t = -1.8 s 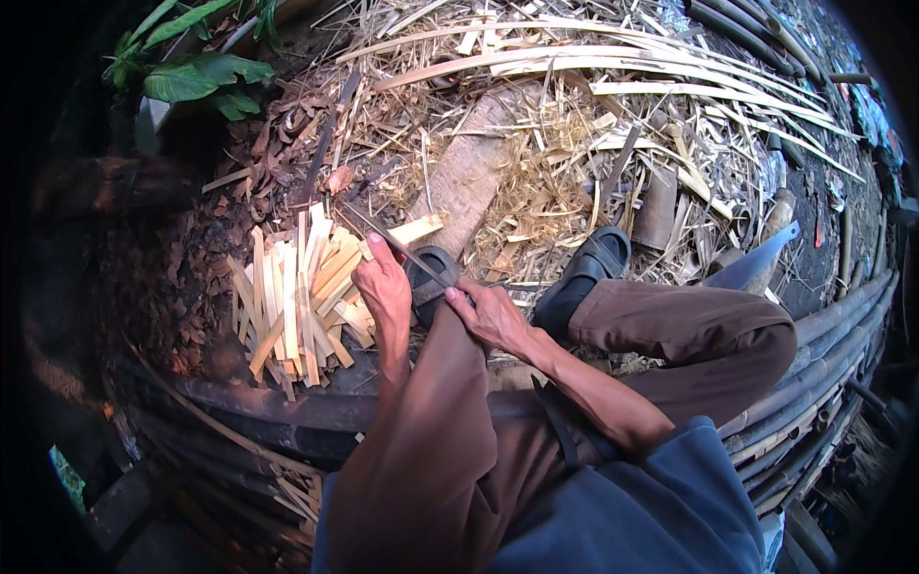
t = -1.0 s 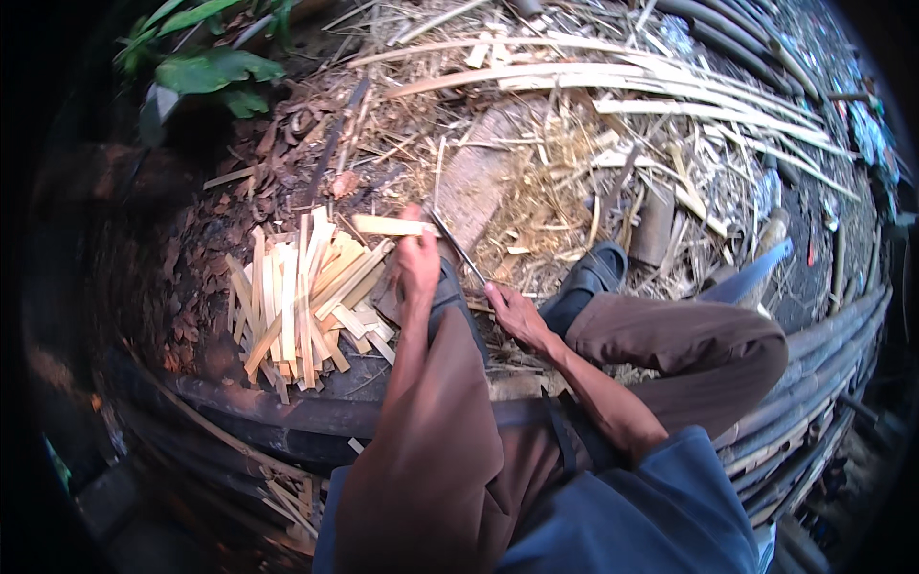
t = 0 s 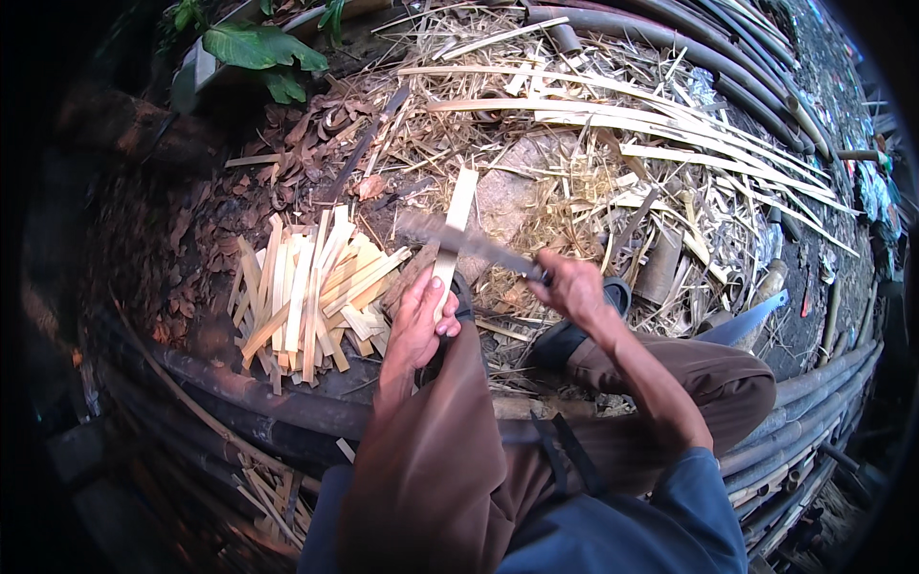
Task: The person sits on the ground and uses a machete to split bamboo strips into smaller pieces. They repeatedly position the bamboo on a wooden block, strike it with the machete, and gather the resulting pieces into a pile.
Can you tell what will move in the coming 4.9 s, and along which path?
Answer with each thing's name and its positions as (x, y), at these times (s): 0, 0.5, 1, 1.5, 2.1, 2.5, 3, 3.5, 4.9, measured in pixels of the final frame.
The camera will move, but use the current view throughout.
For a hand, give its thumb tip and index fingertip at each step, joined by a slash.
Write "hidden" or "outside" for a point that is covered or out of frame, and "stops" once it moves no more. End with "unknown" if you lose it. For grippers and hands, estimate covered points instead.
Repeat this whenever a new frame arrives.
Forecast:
machete with black handle: (488, 251) (549, 167) (577, 154) (500, 259) (484, 263) (501, 283) stops
long bamboo strip: (632, 115) (632, 115) (632, 115) (632, 115) (632, 115) (632, 115) (632, 115) (632, 115) (682, 148)
short wide bamboo slat: (454, 241) (456, 246) (439, 255) (360, 282) hidden hidden hidden hidden hidden
left hand: (441, 281)/(452, 281) (436, 299)/(447, 279) (410, 314)/(414, 291) (333, 322)/(312, 303) (417, 306)/(423, 300) (469, 317)/(482, 302) (564, 422)/(572, 383) (600, 397)/(611, 370) (545, 153)/(515, 157)
right hand: (536, 272)/(549, 265) (568, 214)/(577, 214) (587, 210)/(592, 210) (514, 308)/(527, 287) (501, 297)/(506, 283) unknown

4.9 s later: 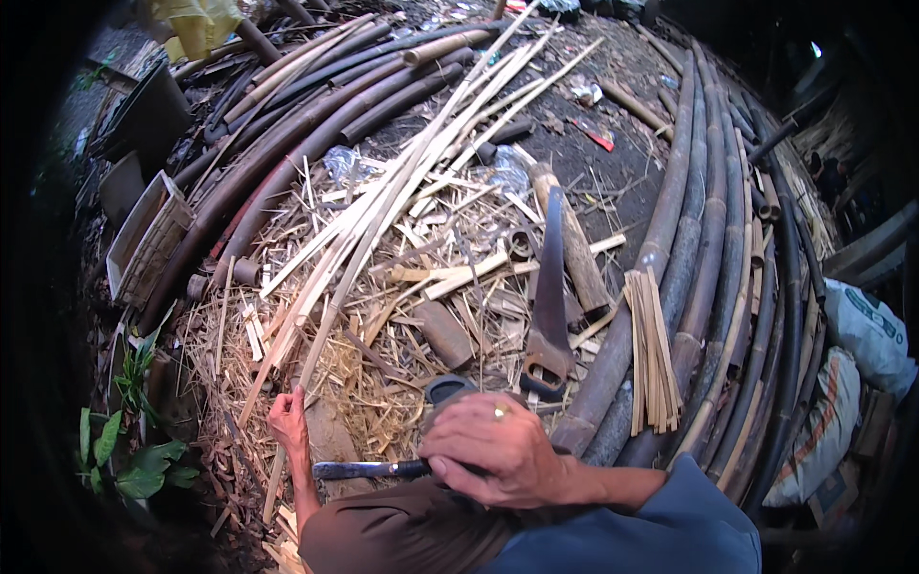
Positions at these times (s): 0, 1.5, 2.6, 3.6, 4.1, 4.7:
hand saw: (549, 301) (669, 247) (664, 266) stops
long bamboo strip: (376, 227) (396, 254) (347, 271) (373, 283) (321, 275) (321, 275)
short wooden log: (574, 244) (574, 244) (570, 222) (373, 296) (345, 316) (345, 316)
left hand: (298, 388)/(295, 405) (330, 407)/(319, 408) (290, 409)/(282, 411) (311, 405)/(296, 406) (384, 487)/(378, 482) outside
right hand: (440, 457)/(436, 447) (665, 296)/(662, 290) (578, 249)/(602, 236) (449, 323)/(445, 301) (403, 248)/(392, 240) (416, 350)/(400, 338)

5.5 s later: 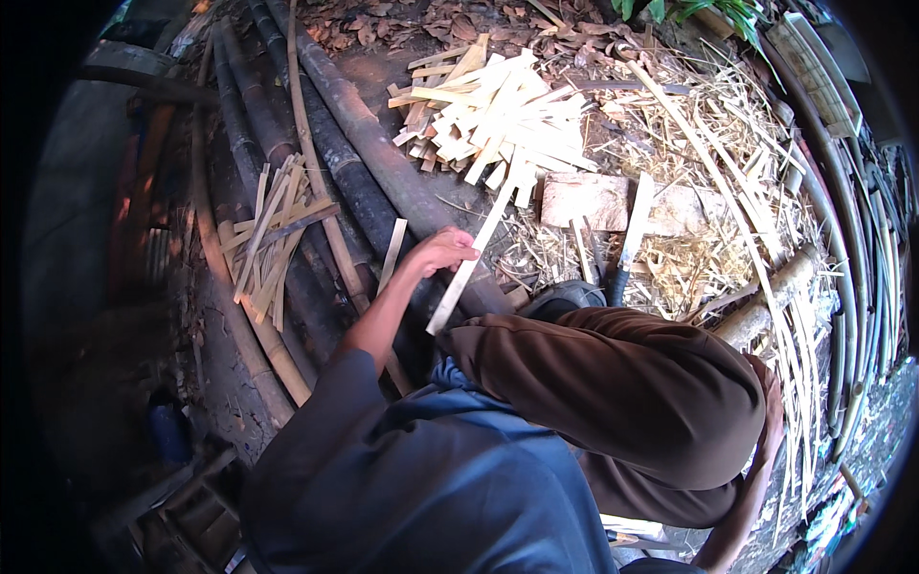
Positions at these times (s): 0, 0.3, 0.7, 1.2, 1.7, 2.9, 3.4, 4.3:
pale flat bamboo slat: (472, 255) (439, 262) (408, 255) (438, 286) (438, 286) hidden hidden hidden
narrow tan bamboo slat: hidden hidden hidden hidden hidden (601, 510) (634, 481) (693, 180)
left hand: (481, 254)/(475, 259) (436, 278)/(434, 278) (408, 275)/(407, 276) (377, 252)/(372, 256) (295, 226)/(291, 220) (788, 264)/(765, 251) (716, 301)/(724, 302) (657, 166)/(664, 156)
right hand: (750, 372)/(753, 353) (748, 365)/(748, 353) (752, 371)/(755, 359) (758, 366)/(761, 356) (758, 342)/(762, 334) (589, 500)/(596, 511) (647, 460)/(663, 456) (597, 531)/(587, 527)

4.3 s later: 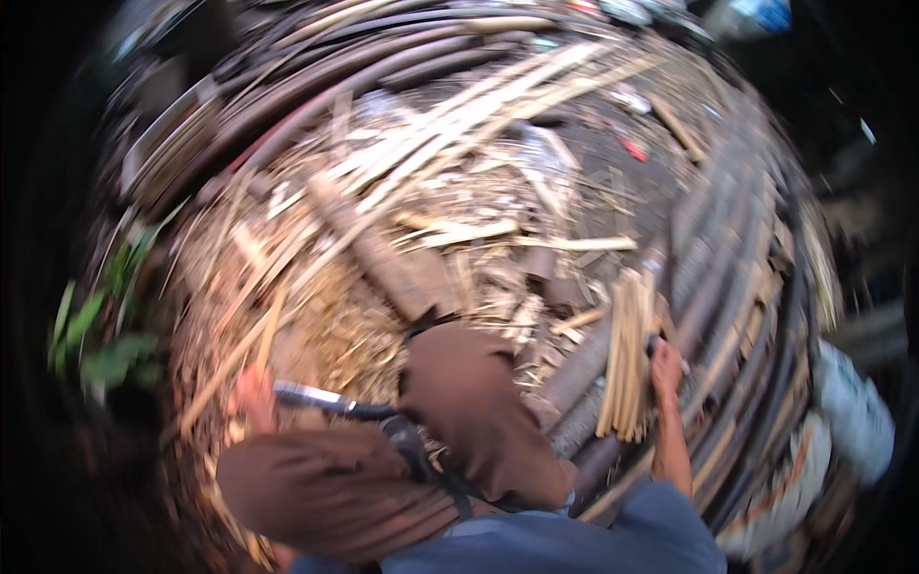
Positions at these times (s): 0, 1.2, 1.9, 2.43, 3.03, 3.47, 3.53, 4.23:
hand saw: (661, 294) (803, 235) (398, 205) (320, 322) (320, 318) (292, 341) (280, 351) (263, 382)
long bamboo strip: (388, 201) (359, 227) (340, 254) (313, 273) (310, 276) (309, 280) (305, 280) (309, 274)
narrow tan bamboo slat: (269, 333) (220, 374) (204, 400) (195, 411) (198, 413) (199, 406) (201, 411) (207, 399)
left hand: (264, 375)/(255, 367) (256, 337)/(251, 329) (275, 330)/(248, 308) (246, 356)/(235, 355) (247, 362)/(238, 359) (251, 360)/(238, 352) (241, 364)/(236, 362) (237, 370)/(231, 375)
right hand: (656, 338)/(655, 345) (805, 356)/(783, 339) (590, 274)/(543, 278) (447, 312)/(442, 323) (450, 318)/(444, 327) (419, 337)/(417, 346) (402, 348)/(405, 356) (356, 389)/(366, 382)

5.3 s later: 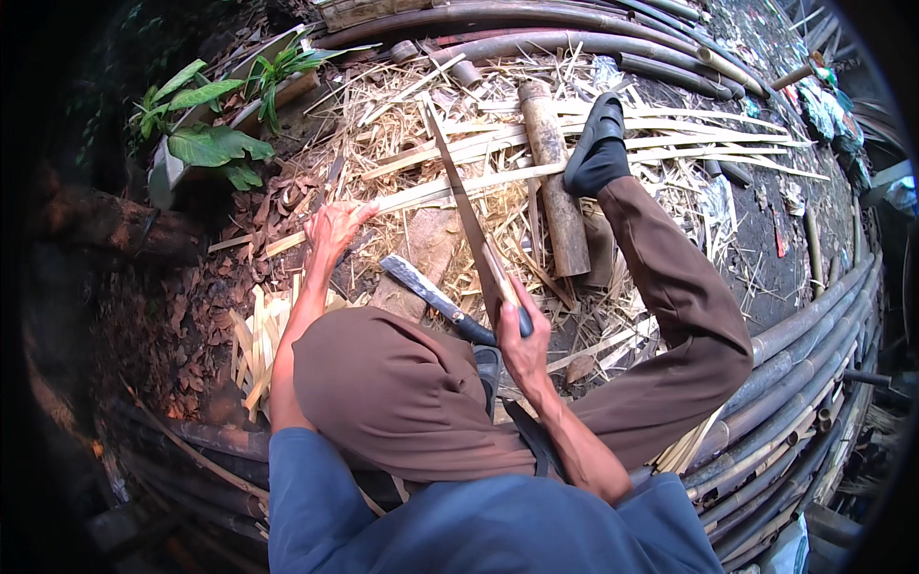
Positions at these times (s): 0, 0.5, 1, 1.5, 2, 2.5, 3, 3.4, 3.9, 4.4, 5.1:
hand saw: (477, 237) (476, 227) (526, 220) (475, 224) (477, 217) (474, 199) (486, 245) (469, 238) (453, 211) (461, 223) (466, 227)
long bamboo strip: (531, 172) (530, 175) (538, 174) (537, 172) (538, 174) (541, 175) (542, 176) (632, 156) stops
narrow tan bamboo slat: (352, 215) (351, 222) (412, 267) (477, 314) (477, 314) (477, 314) (477, 314) (477, 314) (477, 314) (477, 314) (470, 224)
narrow bamboo piece: hidden hidden hidden hidden hidden hidden hidden (356, 255) (373, 285) (438, 316) (438, 316)
left hand: (376, 206)/(354, 224) (382, 214)/(359, 226) (422, 288)/(420, 272) (450, 185)/(435, 197) (456, 186)/(442, 201) (458, 188)/(446, 200) (457, 191)/(442, 212) (440, 180)/(426, 204) (454, 282)/(442, 270) (412, 349)/(407, 336) (420, 284)/(422, 272)
right hand: (503, 304)/(513, 276) (505, 288)/(512, 264) (564, 295)/(566, 263) (512, 292)/(517, 267) (509, 287)/(518, 259) (510, 272)/(515, 245) (520, 316)/(526, 285) (502, 303)/(512, 271) (484, 269)/(480, 236) (497, 285)/(498, 274) (448, 260)/(437, 279)

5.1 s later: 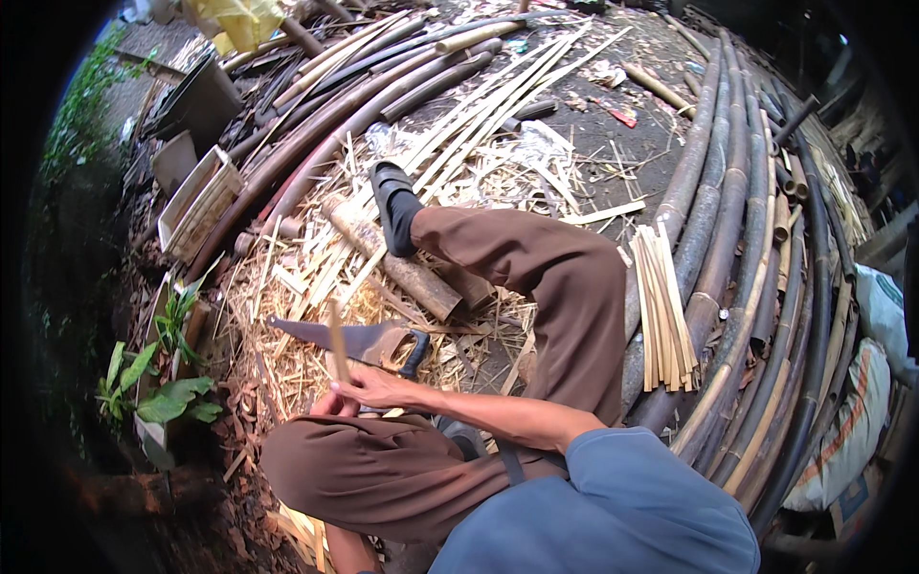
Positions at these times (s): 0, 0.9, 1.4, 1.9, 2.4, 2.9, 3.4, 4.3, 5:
hand saw: (359, 342) (359, 342) (359, 342) (360, 342) (356, 355) (437, 304) (414, 266) (353, 278) (335, 333)
long bamboo strip: (438, 175) (432, 168) (378, 243) (372, 257) (372, 257) (383, 241) (383, 241) (379, 248) (375, 254)
narrow tan bamboo slat: (337, 344) (675, 279) hidden hidden hidden hidden hidden hidden hidden
narrow bamboo piece: (371, 420) (371, 420) (371, 420) (354, 439) (338, 436) (265, 390) (270, 391) (267, 395) (271, 385)
left hand: (353, 406)/(349, 397) (317, 311)/(307, 318) (260, 412)/(247, 402) (388, 444)/(376, 433) (359, 428)/(350, 419) (306, 340)/(298, 338) (309, 338)/(304, 338) (312, 347)/(306, 343) (301, 354)/(295, 366)
right hand: (337, 380)/(348, 396) (674, 298)/(685, 284) (463, 256)/(454, 246) (425, 368)/(410, 359) (421, 366)/(404, 352) (564, 289)/(557, 262) (580, 279)/(582, 244) (473, 307)/(464, 290) (376, 357)/(373, 333)

